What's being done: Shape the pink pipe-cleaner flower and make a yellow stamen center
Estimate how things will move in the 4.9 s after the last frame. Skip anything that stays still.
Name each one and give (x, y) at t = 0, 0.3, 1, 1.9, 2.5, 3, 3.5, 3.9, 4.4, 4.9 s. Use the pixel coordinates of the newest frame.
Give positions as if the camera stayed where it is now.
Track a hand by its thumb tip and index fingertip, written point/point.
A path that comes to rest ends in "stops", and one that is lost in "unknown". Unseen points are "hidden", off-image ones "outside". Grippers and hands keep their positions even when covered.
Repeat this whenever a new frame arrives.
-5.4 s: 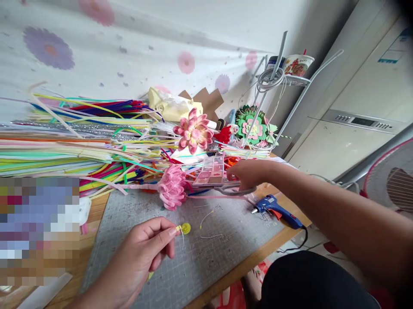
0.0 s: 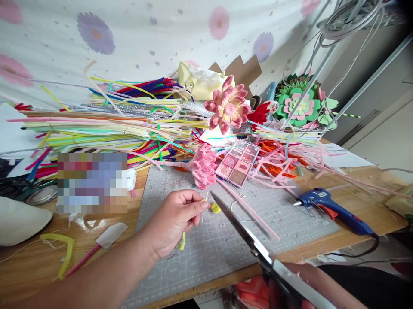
yellow pipe cleaner with white thread: (183, 239) (178, 232) (183, 258) (187, 255) (207, 208) (210, 205) (211, 204) (204, 199) (207, 201) (212, 208)
left hand: (213, 202)/(203, 212) (196, 185)/(191, 191) (212, 203)/(206, 208) (214, 206)/(210, 212) (216, 211)/(218, 215) (212, 207)/(215, 222) (214, 207)/(215, 226) (207, 200)/(211, 210) (211, 203)/(209, 219) (214, 208)/(219, 222)

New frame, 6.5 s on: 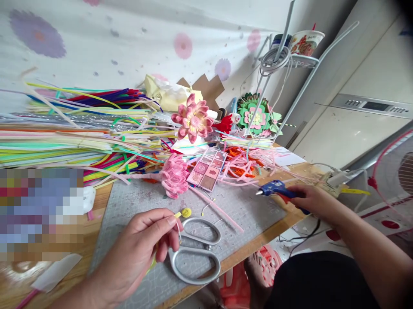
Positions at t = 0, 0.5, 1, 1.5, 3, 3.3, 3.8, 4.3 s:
yellow pipe cleaner with white thread: (177, 215) (177, 216) (177, 219) (178, 224) (178, 219) (178, 220) (179, 215) (178, 214)
blue hot glue gun: (283, 192) (251, 214) (242, 226) (241, 229) (282, 184) (274, 196) (269, 197) (269, 197)
left hand: (181, 216)/(181, 233) (177, 217)/(180, 234) (176, 220)/(180, 238) (178, 225)/(181, 246) (180, 222)/(183, 238) (182, 222)/(184, 236) (183, 216)/(184, 235) (182, 214)/(183, 237)
right hand: (287, 198)/(282, 195) (238, 234)/(236, 224) (227, 240)/(233, 241) (227, 247)/(236, 248) (277, 196)/(278, 195) (271, 195)/(282, 203) (181, 233)/(184, 229) (188, 220)/(185, 226)

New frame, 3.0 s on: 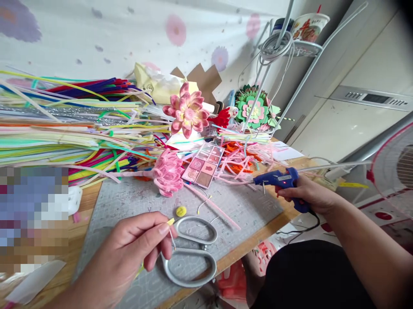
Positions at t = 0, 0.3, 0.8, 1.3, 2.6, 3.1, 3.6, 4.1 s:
yellow pipe cleaner with white thread: (170, 221) (170, 222) (170, 217) (169, 216) (172, 218) (174, 224) (172, 225) (171, 231)
blue hot glue gun: (281, 180) (273, 192) (269, 195) stops
left hand: (172, 225)/(175, 241) (173, 225)/(176, 240) (174, 218)/(176, 239) (174, 216)/(175, 240) (175, 222)/(177, 243) (176, 224)/(178, 243) (175, 224)/(176, 249) (173, 229)/(175, 255)
right hand: (276, 192)/(277, 191) (269, 191)/(281, 199) (172, 237)/(176, 232) (181, 221)/(178, 229) (173, 222)/(176, 219) (180, 207)/(180, 225) (169, 227)/(175, 225) (175, 226)/(179, 230)

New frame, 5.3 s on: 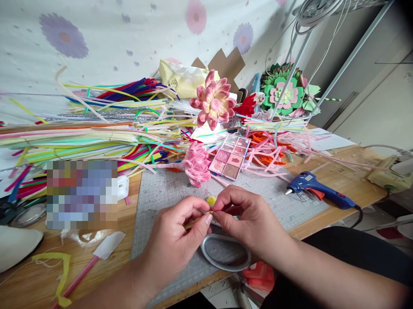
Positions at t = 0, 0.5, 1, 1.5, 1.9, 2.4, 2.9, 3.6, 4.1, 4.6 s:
left hand: (209, 215)/(211, 214) (206, 210)/(206, 219) (208, 213)/(209, 222) (209, 214)/(210, 223) (206, 207)/(207, 217) (210, 207)/(212, 221) (209, 209)/(212, 216) stops
right hand: (214, 214)/(215, 215) (216, 213)/(209, 221) (210, 219)/(214, 217) (213, 217)/(213, 217) (221, 199)/(217, 202) (211, 211)/(208, 212) (217, 204)/(210, 211) (211, 213)/(206, 214) (216, 208)/(214, 214) (212, 212)/(216, 213)

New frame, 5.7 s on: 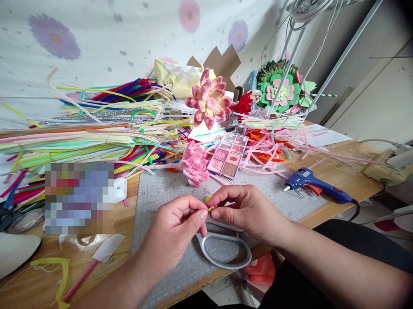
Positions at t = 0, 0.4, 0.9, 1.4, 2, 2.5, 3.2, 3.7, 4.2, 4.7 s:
yellow pipe cleaner with white thread: (210, 209) (209, 211) (210, 216) (209, 212) (208, 210) (206, 206) (204, 201) (205, 203) (204, 202) (203, 200)
left hand: (206, 209)/(208, 218) (207, 210)/(209, 218) (208, 216)/(212, 221) (206, 209)/(209, 218) (207, 207)/(209, 217) (206, 204)/(204, 215) (205, 201)/(203, 208) (208, 202)/(205, 208) (206, 203)/(204, 210) (205, 200)/(202, 212)
right hand: (207, 217)/(209, 211) (207, 214)/(211, 212) (209, 226)/(220, 213) (215, 218)/(216, 210) (207, 214)/(213, 211) (288, 178)/(289, 181) (341, 206)/(343, 196) (344, 211)/(338, 197) (327, 195)/(321, 199) (327, 190)/(321, 187)

